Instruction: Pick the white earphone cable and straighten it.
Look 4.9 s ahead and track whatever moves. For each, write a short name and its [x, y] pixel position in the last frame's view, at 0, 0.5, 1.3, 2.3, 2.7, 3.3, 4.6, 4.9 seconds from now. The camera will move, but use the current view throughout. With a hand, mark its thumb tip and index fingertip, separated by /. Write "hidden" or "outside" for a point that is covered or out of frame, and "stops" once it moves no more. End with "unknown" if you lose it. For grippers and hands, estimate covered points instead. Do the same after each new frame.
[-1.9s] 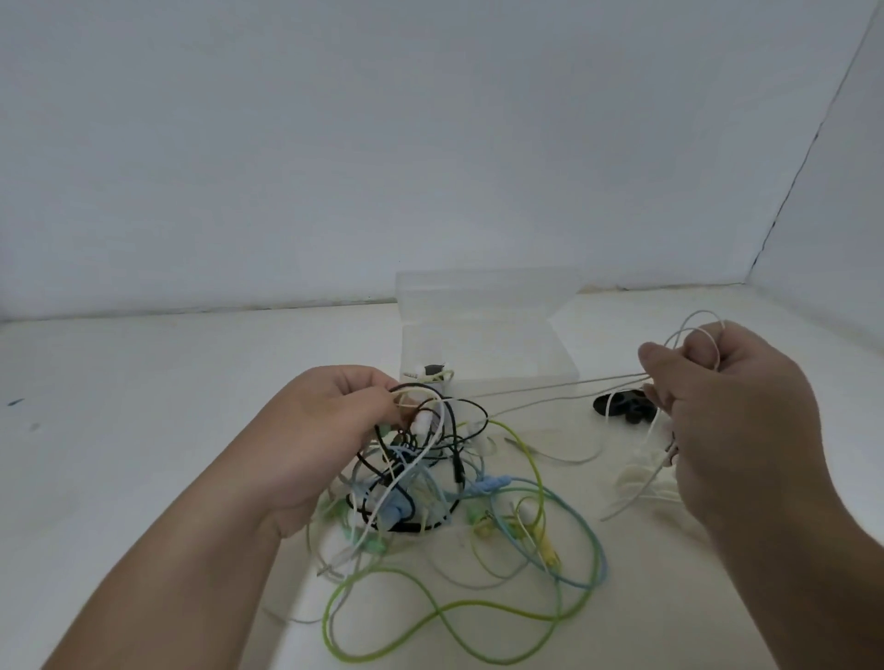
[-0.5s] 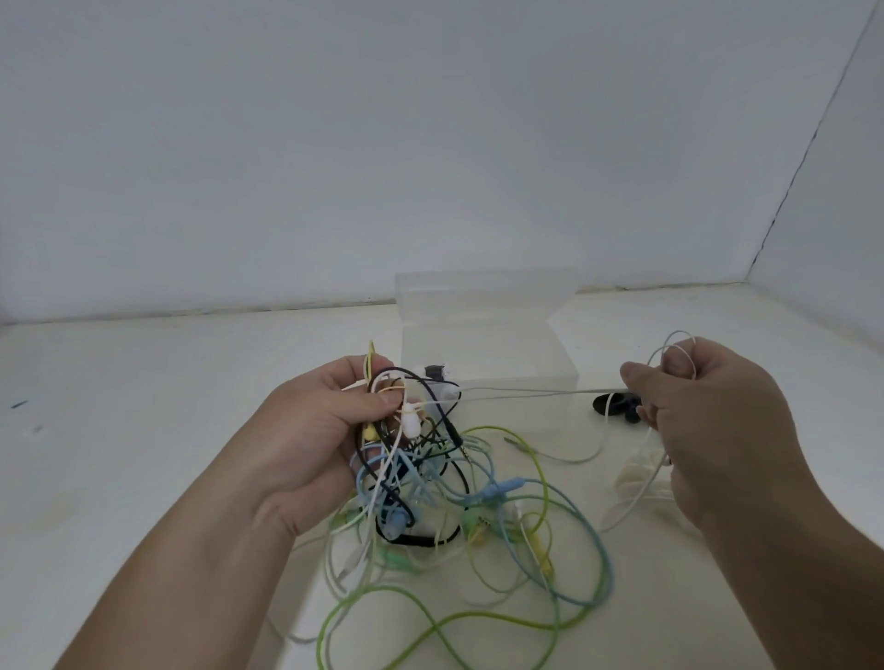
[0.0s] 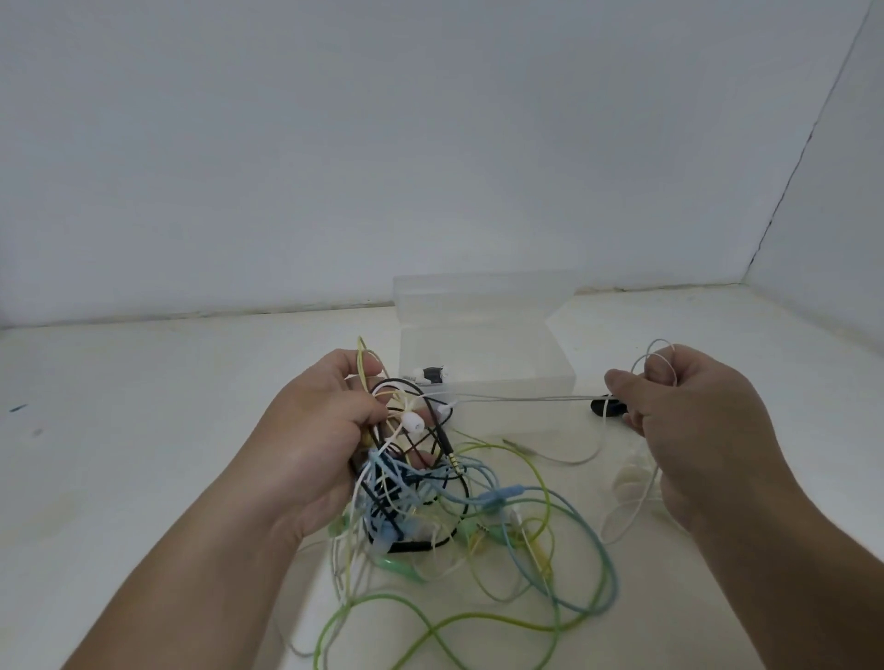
white earphone cable: [605, 401] [605, 400] [537, 409] [522, 421] [556, 395] [569, 414] [628, 394] [603, 394]
tangled bundle of colored earphones: [414, 500] [415, 504] [440, 519] [440, 529] [420, 512] [390, 516] [383, 512] [408, 528]
left hand: [387, 417]/[396, 369] [388, 393]/[383, 377] [467, 442]/[454, 414] [455, 414]/[463, 422] [400, 377]/[397, 398] [398, 396]/[357, 422] [345, 365]/[345, 374] [491, 382]/[522, 375]
right hand: [607, 373]/[663, 386] [610, 369]/[673, 387] [485, 433]/[536, 452] [478, 433]/[477, 426] [535, 387]/[532, 388] [551, 377]/[554, 407] [710, 386]/[684, 394] [663, 402]/[648, 400]

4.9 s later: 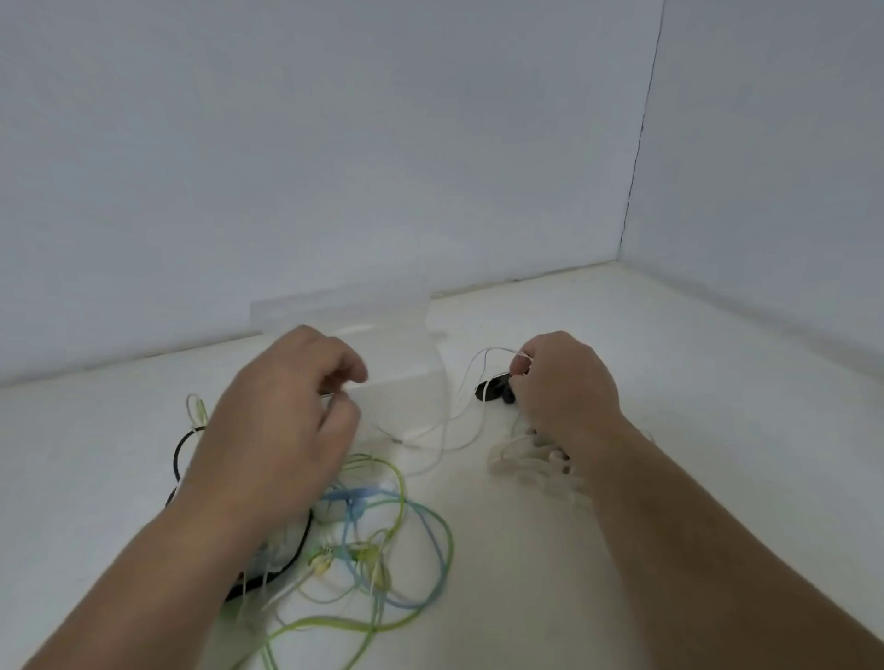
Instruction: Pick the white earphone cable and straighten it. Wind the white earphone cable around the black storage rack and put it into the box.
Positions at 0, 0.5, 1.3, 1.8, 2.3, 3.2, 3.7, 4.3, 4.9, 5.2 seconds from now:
white earphone cable: [479, 380] [472, 390] [462, 402] [434, 381] [419, 397] [437, 336] [418, 373] [424, 411] [395, 413] [367, 448]
black cable storage rack: [500, 390] [492, 396] [478, 400] [431, 404] [409, 450] [325, 401] [347, 388] [355, 378] [326, 389] [313, 365]
left hand: [339, 389]/[367, 377] [346, 412]/[368, 393] [360, 415]/[382, 395] [397, 412]/[404, 394] [440, 459]/[432, 416] [348, 394]/[336, 346] [368, 397]/[367, 355] [365, 372]/[395, 371] [361, 383]/[370, 388] [314, 361]/[331, 355]
right hand: [529, 378]/[517, 378] [512, 394]/[521, 389] [497, 402]/[500, 394] [444, 395]/[493, 403] [384, 406]/[430, 445] [509, 270]/[477, 270] [458, 326]/[442, 347] [383, 384]/[410, 420] [391, 375]/[389, 408] [372, 431]/[374, 457]

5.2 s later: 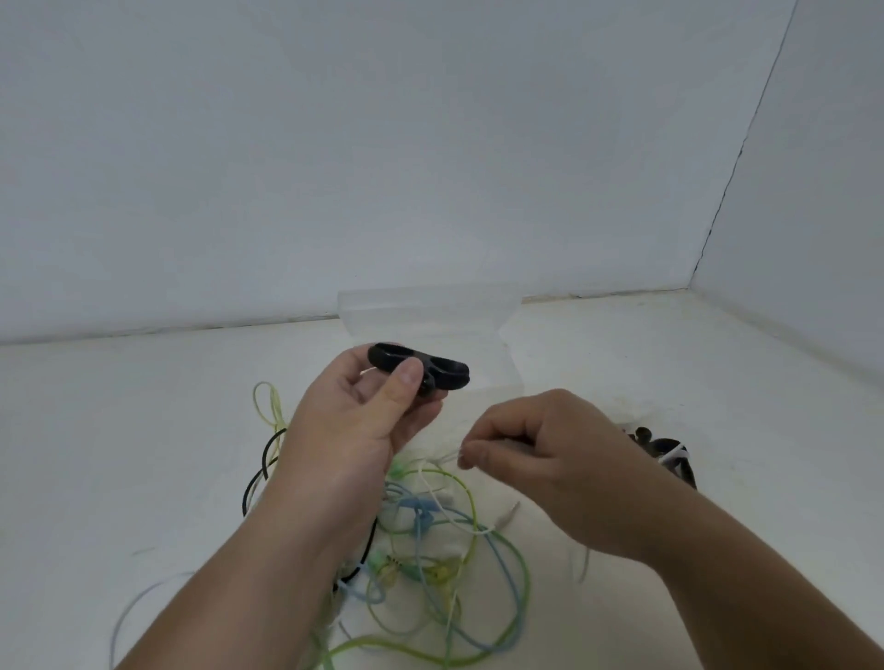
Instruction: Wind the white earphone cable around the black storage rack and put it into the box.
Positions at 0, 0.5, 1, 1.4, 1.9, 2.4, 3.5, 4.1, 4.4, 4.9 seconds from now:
white earphone cable: [456, 463] [492, 459] [494, 415] [498, 360] [540, 343] [486, 384] [544, 366] [547, 392] [541, 399] [493, 401]
black cable storage rack: [418, 369] [480, 417] [493, 420] [439, 376] [426, 365] [458, 393] [492, 421] [521, 443] [520, 447] [494, 394]
left hand: [413, 364]/[420, 357] [473, 402]/[471, 370] [496, 426]/[498, 397] [437, 371]/[451, 361] [410, 356]/[432, 346] [447, 386]/[465, 368] [488, 409]/[512, 393] [506, 456]/[523, 422] [503, 459]/[525, 424] [493, 422]/[490, 378]
right hand: [462, 445]/[462, 474] [484, 400]/[496, 426] [500, 372]/[502, 402] [596, 312]/[583, 343] [741, 298]/[713, 322] [541, 382]/[526, 324] [592, 317]/[569, 340] [585, 330]/[567, 351] [580, 335]/[561, 362] [503, 404]/[502, 446]

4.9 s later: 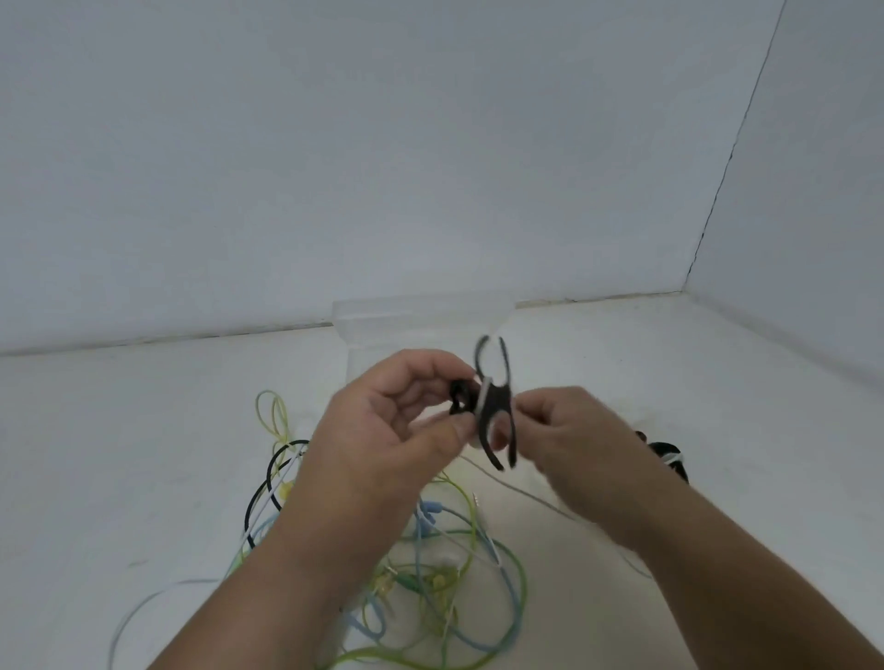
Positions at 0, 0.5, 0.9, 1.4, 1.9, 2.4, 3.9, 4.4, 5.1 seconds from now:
white earphone cable: [486, 407] [443, 410] [469, 410] [513, 430] [451, 398] [503, 437] [439, 394] [430, 386] [489, 441]
black cable storage rack: [486, 402] [429, 371] [450, 402] [506, 438] [434, 380] [487, 442] [425, 371] [410, 367] [474, 440]
left hand: [485, 430]/[482, 386] [419, 386]/[418, 353] [441, 412]/[456, 384] [506, 460]/[500, 417] [425, 395]/[424, 364] [476, 448]/[491, 421] [419, 383]/[415, 351] [408, 375]/[395, 352] [462, 442]/[484, 425]
right hand: [497, 410]/[496, 452] [464, 425]/[473, 483] [487, 426]/[483, 469] [519, 375]/[521, 422] [465, 433]/[465, 478] [540, 352]/[538, 397] [458, 466]/[437, 507] [451, 470]/[442, 548] [539, 370]/[536, 410]

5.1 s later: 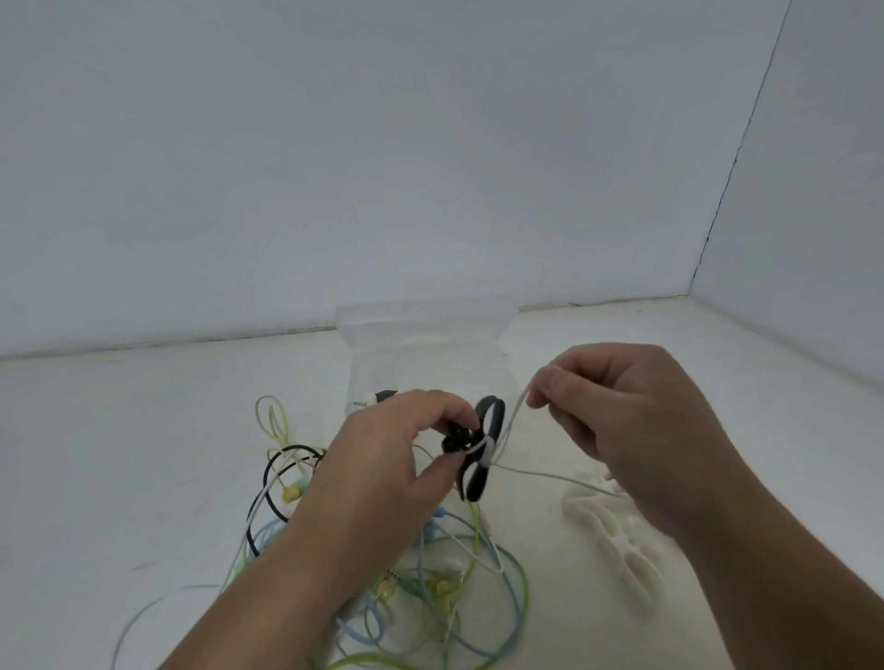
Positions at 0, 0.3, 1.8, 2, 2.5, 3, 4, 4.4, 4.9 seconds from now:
white earphone cable: [492, 446] [528, 469] [498, 455] [505, 455] [455, 390] [439, 388] [507, 461] [505, 458] [443, 392]
black cable storage rack: [477, 445] [515, 472] [491, 455] [494, 455] [444, 379] [428, 384] [497, 456] [498, 451] [432, 383]
left hand: [465, 447]/[488, 430] [508, 481]/[515, 450] [477, 457]/[491, 430] [490, 462]/[501, 429] [446, 397]/[431, 359] [425, 392]/[420, 366] [482, 461]/[496, 439] [501, 467]/[498, 429] [424, 395]/[420, 366]
right hand: [542, 374]/[539, 415] [542, 362]/[541, 405] [498, 393]/[518, 408] [506, 390]/[516, 410] [466, 424]/[453, 467] [472, 446]/[478, 492] [542, 364]/[536, 397] [522, 400]/[517, 432] [468, 463]/[451, 501]

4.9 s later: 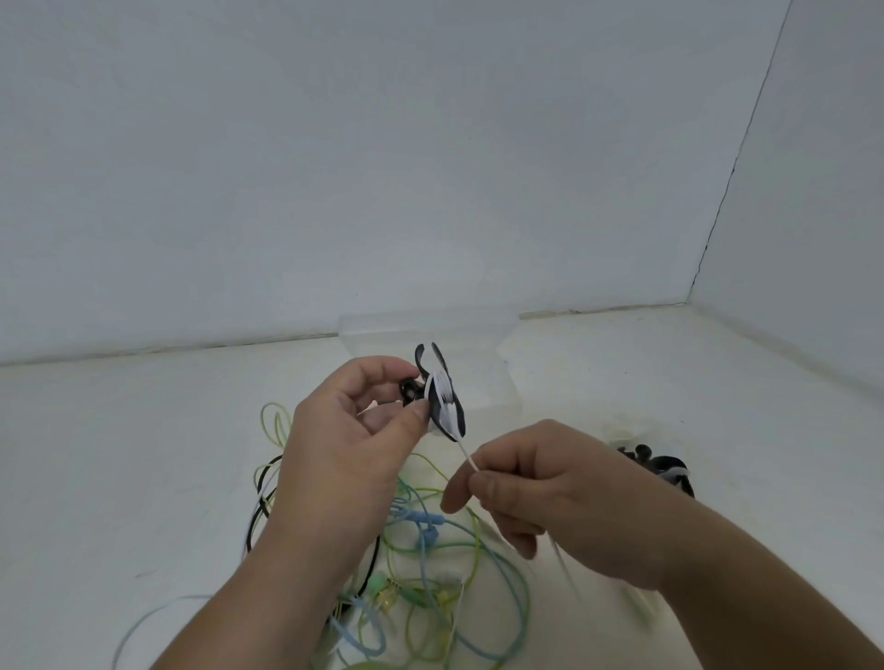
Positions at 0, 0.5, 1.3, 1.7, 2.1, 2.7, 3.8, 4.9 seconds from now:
white earphone cable: [445, 401] [432, 392] [449, 408] [498, 456] [517, 464] [448, 401] [425, 385] [470, 418]
black cable storage rack: [434, 392] [421, 388] [438, 401] [482, 457] [504, 471] [429, 379] [415, 379] [460, 413]
left hand: [426, 403]/[423, 375] [417, 395]/[414, 373] [434, 412]/[439, 393] [467, 459]/[493, 450] [485, 473]/[501, 455] [422, 386]/[421, 362] [410, 387]/[403, 367] [454, 422]/[462, 407]
right hand: [470, 472]/[453, 510] [488, 439]/[480, 490] [495, 409]/[494, 455] [519, 380]/[521, 423] [533, 371]/[534, 415] [486, 431]/[473, 464] [624, 360]/[612, 309] [513, 402]/[507, 434]

